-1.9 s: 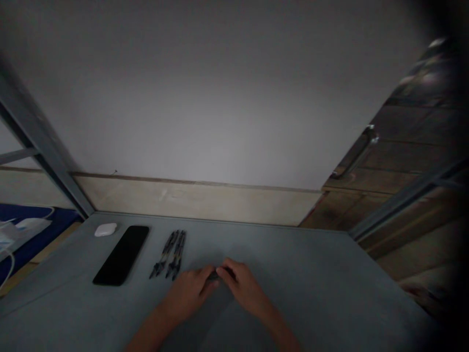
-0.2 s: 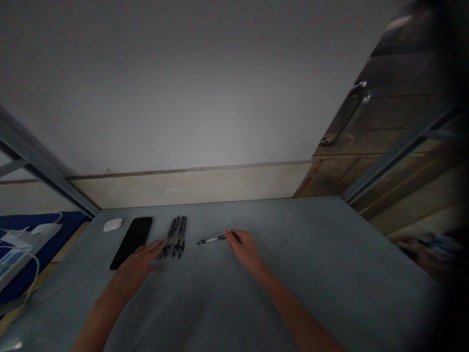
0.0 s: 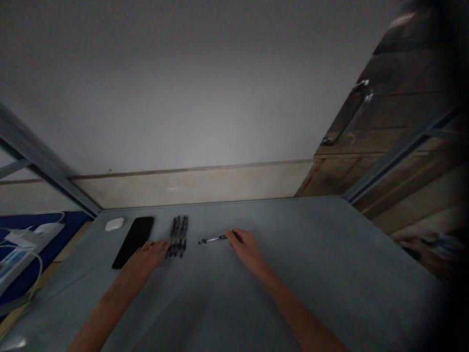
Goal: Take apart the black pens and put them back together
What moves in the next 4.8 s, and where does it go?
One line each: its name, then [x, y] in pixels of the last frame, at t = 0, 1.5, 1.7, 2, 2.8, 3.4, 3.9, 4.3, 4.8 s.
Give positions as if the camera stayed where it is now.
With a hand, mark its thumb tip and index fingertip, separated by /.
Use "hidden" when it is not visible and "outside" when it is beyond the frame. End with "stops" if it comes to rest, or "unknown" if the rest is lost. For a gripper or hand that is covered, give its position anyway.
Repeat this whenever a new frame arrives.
bunch of black pens: [177, 237] [178, 236] [179, 235] [181, 232] [199, 226] [229, 241] [225, 239] [232, 252] [233, 237]
black pen: [218, 238] [216, 239] [216, 239] [216, 238] [225, 243] [242, 230] hidden hidden hidden
left hand: [154, 259]/[170, 244] [160, 257]/[171, 247] [168, 248]/[169, 241] [187, 232]/[174, 222] [211, 225]/[206, 225] [241, 242]/[231, 236] [237, 243]/[232, 243] [238, 266]/[242, 260] [231, 246]/[233, 233]
right hand: [226, 229]/[232, 244] [224, 231]/[230, 246] [224, 230]/[228, 246] [224, 231]/[228, 246] [233, 228]/[240, 242] [240, 224]/[244, 238] [219, 250]/[220, 230] [220, 267]/[214, 250] [232, 224]/[226, 230]

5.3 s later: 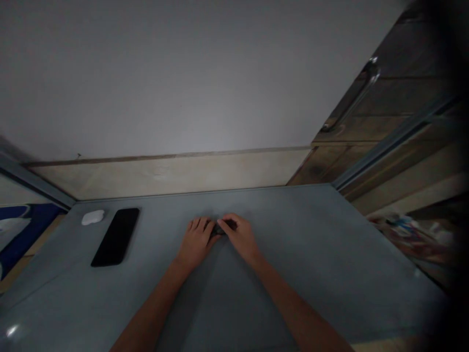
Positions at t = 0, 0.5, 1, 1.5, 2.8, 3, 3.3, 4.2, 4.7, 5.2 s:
bunch of black pens: [218, 229] [211, 235] [212, 235] [213, 236] [207, 231] [207, 231] [206, 230] [204, 225] stops
left hand: [219, 235]/[215, 226] [218, 243]/[215, 216] [218, 249]/[212, 218] [219, 250]/[215, 220] [218, 240]/[217, 219] [217, 240]/[217, 220] unknown
right hand: [220, 220]/[220, 222] [217, 227]/[212, 223] [217, 232]/[214, 212] [216, 229]/[220, 209] [236, 211]/[220, 203] [238, 212]/[219, 204] [241, 208]/[219, 202] [254, 205]/[228, 200] [238, 213]/[224, 200] [235, 213]/[223, 201]

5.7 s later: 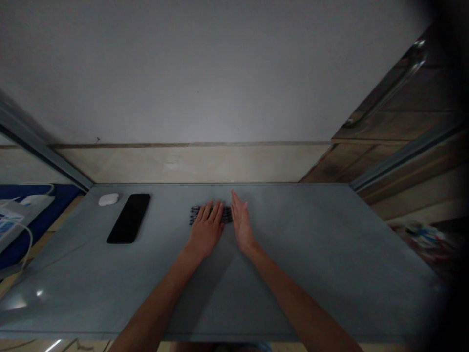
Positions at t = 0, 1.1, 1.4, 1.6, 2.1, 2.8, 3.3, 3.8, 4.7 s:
left hand: [223, 223]/[224, 206] [222, 222]/[224, 205] [223, 223]/[225, 205] [222, 223]/[225, 206] [222, 223]/[225, 206] [223, 224]/[224, 216] [225, 232]/[221, 226] [225, 224]/[226, 220] [227, 226]/[223, 227]
right hand: [246, 202]/[233, 190] [244, 202]/[233, 194] [234, 209]/[235, 198] [225, 223]/[238, 204] [221, 227]/[231, 206] [238, 208]/[237, 198] [250, 201]/[238, 204] [234, 211]/[227, 213] [231, 209]/[237, 231]

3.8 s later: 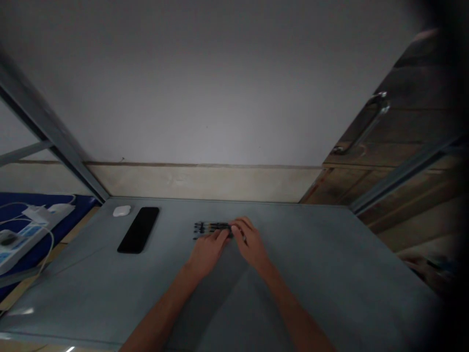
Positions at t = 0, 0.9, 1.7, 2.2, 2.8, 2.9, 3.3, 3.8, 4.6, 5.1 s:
left hand: [227, 240]/[228, 236] [229, 241]/[225, 243] [227, 236]/[229, 254] [226, 233]/[228, 245] [229, 237]/[231, 242] [229, 237]/[230, 241] [228, 238]/[229, 247] [228, 239]/[228, 235] [230, 241]/[232, 236] [230, 245]/[231, 247]
right hand: [235, 226]/[229, 228] [232, 225]/[238, 246] [229, 229]/[233, 246] [230, 229]/[229, 239] [229, 230]/[229, 234] [230, 230]/[229, 232] [229, 229]/[226, 226] [229, 233]/[224, 227] [229, 233]/[223, 229] [227, 238]/[223, 237]

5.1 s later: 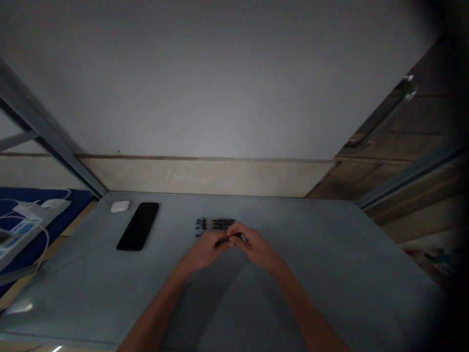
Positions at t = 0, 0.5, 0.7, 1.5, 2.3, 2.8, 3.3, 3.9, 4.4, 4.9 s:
black pen: [225, 240] [224, 235] [224, 236] [220, 234] [217, 227] [219, 231] [223, 233] [215, 230] [208, 225] [205, 224]
black pen grip section: [240, 236] [241, 232] [242, 232] [246, 223] [253, 218] [249, 221] [247, 222] hidden hidden hidden
left hand: [235, 243]/[236, 244] [231, 235]/[230, 246] [233, 239]/[230, 246] [228, 229]/[221, 248] [225, 223]/[215, 244] [226, 225]/[221, 243] [230, 234]/[225, 239] [223, 226]/[220, 233] [217, 220]/[215, 231] [212, 216]/[209, 229]
right hand: [232, 236]/[228, 235] [235, 236]/[232, 237] [230, 232]/[229, 231] [243, 224]/[238, 222] [247, 218]/[244, 216] [248, 222]/[245, 219] [234, 224]/[237, 239] [238, 223]/[239, 231] [239, 221]/[240, 229] [240, 219]/[242, 235]

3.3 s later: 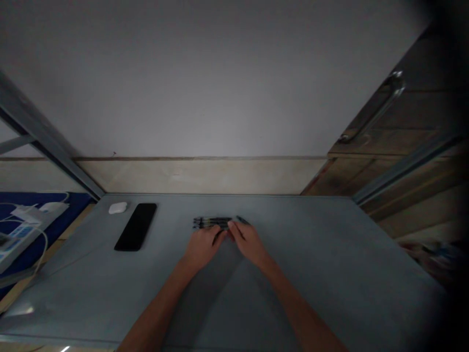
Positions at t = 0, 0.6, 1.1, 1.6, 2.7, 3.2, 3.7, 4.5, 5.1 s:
black pen: [219, 232] [211, 228] [204, 224] stops
left hand: [226, 232]/[221, 237] [218, 224]/[216, 231] [212, 219]/[211, 229] [208, 215]/[205, 228] [207, 216]/[208, 229] [208, 217]/[211, 229] [205, 215]/[207, 230] [207, 215]/[208, 230] [209, 216]/[210, 232]
right hand: [229, 222]/[233, 237] [234, 220]/[235, 228] [234, 219]/[235, 226] [235, 217]/[237, 233] [234, 218]/[233, 229] [233, 220]/[234, 230] [232, 222]/[231, 224] [235, 220]/[236, 237] [237, 217]/[239, 236]

